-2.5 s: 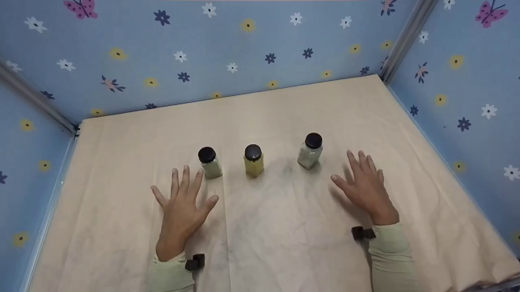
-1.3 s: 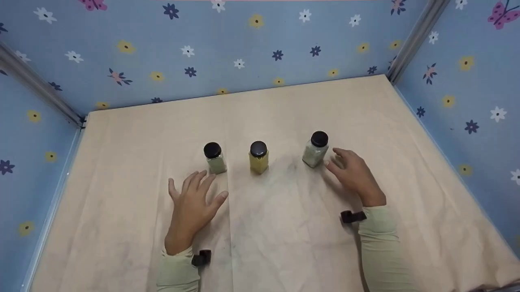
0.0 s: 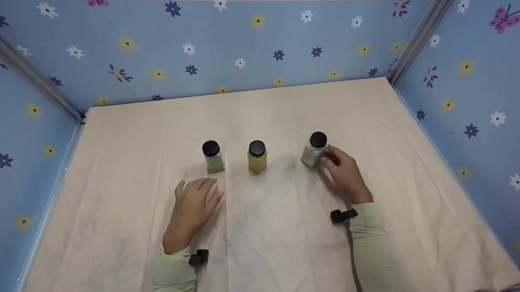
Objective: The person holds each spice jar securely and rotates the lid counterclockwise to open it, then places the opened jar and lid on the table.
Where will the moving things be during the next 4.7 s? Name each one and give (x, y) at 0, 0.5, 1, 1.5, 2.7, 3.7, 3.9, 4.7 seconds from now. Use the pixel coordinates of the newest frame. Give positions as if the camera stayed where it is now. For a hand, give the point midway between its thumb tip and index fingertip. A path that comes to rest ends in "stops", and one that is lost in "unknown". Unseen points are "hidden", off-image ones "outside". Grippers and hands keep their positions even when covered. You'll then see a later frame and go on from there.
left hand: (214, 183) (216, 185) (227, 183) (244, 180) (272, 169) (288, 161) (289, 160) (294, 156)

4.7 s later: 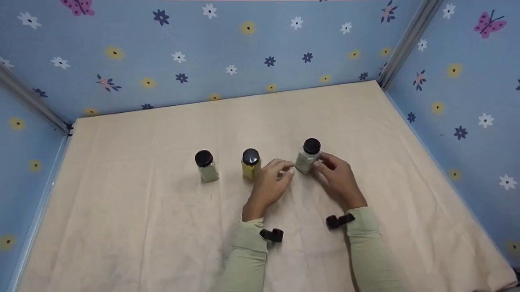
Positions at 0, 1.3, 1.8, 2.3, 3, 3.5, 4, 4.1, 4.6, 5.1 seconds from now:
left hand: (288, 164) (297, 148) (297, 146) stops

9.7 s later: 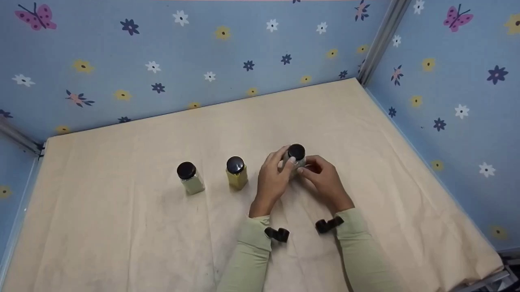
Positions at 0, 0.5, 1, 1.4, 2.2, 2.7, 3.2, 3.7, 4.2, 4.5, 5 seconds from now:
black spice jar lid: (297, 152) (297, 152) (297, 151) (296, 152) (297, 152) (297, 152) (296, 150) (293, 150) (286, 151) (281, 154) (284, 163)
left hand: (285, 148) (285, 148) (287, 147) (285, 148) (287, 147) (288, 148) (289, 147) (286, 146) (279, 147) (276, 151) (279, 158)

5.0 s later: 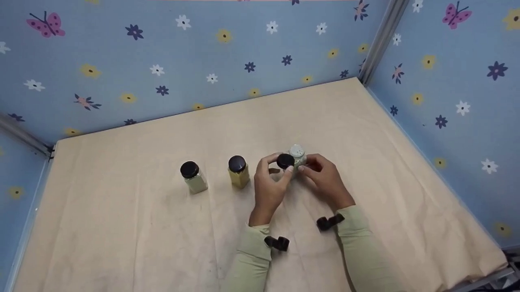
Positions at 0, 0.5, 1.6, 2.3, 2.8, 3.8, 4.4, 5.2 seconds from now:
black spice jar lid: (285, 161) (283, 173) (277, 181) (278, 184) (280, 187) (289, 193) (294, 196) (300, 199)
left hand: (280, 157) (278, 169) (274, 177) (275, 178) (276, 179) (282, 186) (288, 189) (290, 199)

